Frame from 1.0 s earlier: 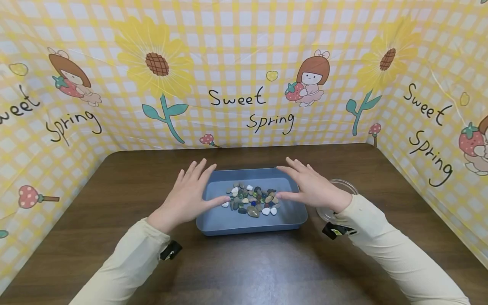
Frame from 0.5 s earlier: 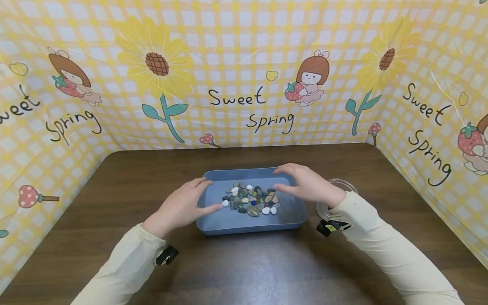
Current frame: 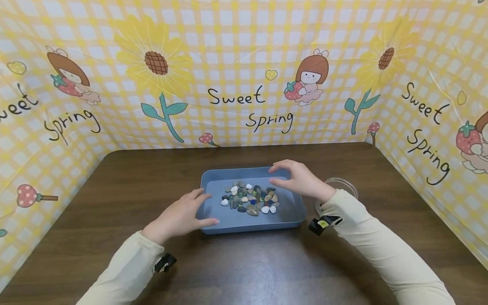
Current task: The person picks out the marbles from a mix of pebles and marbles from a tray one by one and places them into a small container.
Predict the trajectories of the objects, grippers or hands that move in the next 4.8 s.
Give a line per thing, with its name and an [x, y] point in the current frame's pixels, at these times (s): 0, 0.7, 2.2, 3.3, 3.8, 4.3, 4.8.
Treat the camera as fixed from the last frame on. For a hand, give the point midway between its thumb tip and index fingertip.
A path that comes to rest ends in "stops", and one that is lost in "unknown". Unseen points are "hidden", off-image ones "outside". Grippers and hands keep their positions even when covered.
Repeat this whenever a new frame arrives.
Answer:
right hand: [261, 177] [256, 176] [252, 180] [255, 192] stops

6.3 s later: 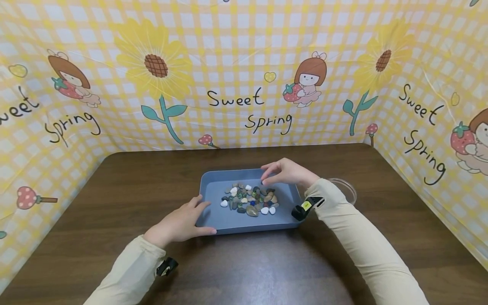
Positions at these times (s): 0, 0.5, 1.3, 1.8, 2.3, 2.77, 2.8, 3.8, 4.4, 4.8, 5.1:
dark blue glass marble: [262, 183] [266, 180] [277, 178] [286, 178] [294, 177] [304, 175] [305, 175] [327, 177] [329, 184] stops
right hand: [254, 182] [258, 180] [269, 178] [278, 177] [286, 177] [296, 174] [297, 174] [318, 176] [320, 183] stops

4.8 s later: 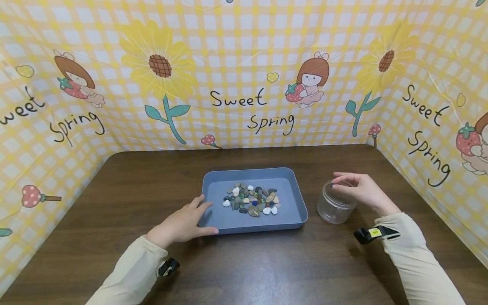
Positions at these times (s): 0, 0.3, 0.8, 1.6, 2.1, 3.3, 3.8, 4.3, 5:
right hand: [323, 185] [322, 185] [322, 186] [322, 187] [327, 183] [270, 187] [260, 195] [258, 199] [259, 202]

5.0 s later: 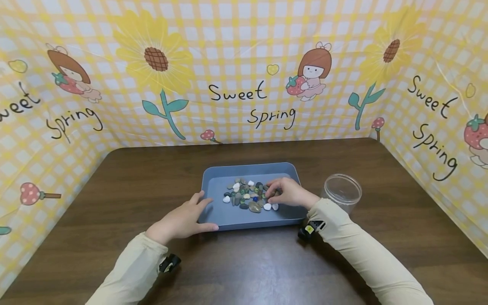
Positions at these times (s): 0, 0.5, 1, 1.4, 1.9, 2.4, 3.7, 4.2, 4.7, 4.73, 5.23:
dark glass marble: [266, 199] [266, 200] [267, 199] [267, 199] [267, 198] [266, 194] [273, 187] [282, 186] [296, 181] [296, 181] [311, 179]
right hand: [260, 199] [259, 200] [259, 199] [259, 200] [260, 198] [259, 194] [266, 187] [274, 187] [287, 182] [288, 181] [302, 179]

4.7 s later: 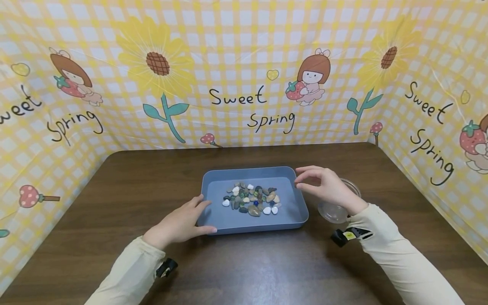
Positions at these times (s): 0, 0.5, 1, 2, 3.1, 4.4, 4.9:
dark glass marble: [296, 184] [310, 182] [323, 181] [331, 182] hidden hidden hidden
right hand: [287, 185] [302, 183] [314, 182] [321, 182] [319, 181] [275, 172] [266, 173]

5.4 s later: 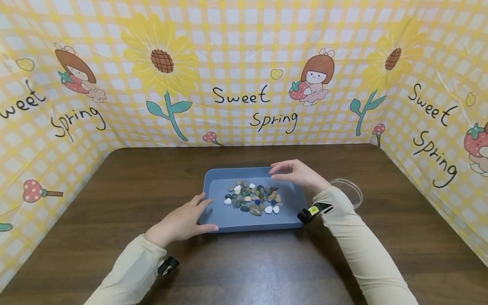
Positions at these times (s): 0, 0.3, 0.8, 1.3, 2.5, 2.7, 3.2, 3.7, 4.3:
right hand: [263, 176] [261, 180] [262, 191] [260, 189] [264, 201] stops

